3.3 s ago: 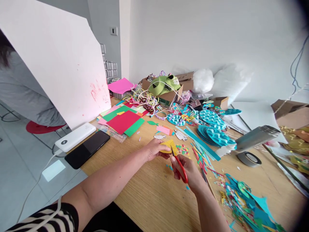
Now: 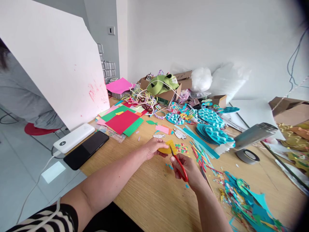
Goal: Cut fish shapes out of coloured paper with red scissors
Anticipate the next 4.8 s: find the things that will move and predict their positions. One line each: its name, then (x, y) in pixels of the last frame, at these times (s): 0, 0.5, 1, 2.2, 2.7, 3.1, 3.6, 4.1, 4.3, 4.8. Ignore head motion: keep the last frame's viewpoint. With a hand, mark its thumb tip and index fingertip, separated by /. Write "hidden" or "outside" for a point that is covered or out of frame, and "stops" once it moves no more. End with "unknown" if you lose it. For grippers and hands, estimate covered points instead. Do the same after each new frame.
right hand: (167, 157)/(175, 165) (169, 156)/(175, 166) (169, 156)/(174, 166) (168, 158)/(173, 166) (168, 158)/(174, 166) (167, 159)/(174, 165) (168, 157)/(173, 165) (172, 154)/(176, 165) stops

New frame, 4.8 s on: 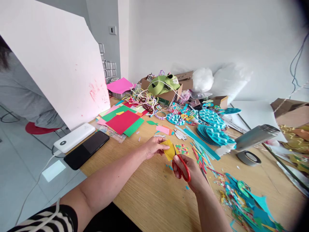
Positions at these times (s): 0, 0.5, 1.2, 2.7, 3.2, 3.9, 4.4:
right hand: (172, 155)/(175, 167) (172, 156)/(175, 167) (169, 158)/(174, 166) (168, 161)/(170, 166) (166, 164)/(171, 166) (165, 164)/(173, 167) (167, 167)/(170, 166)

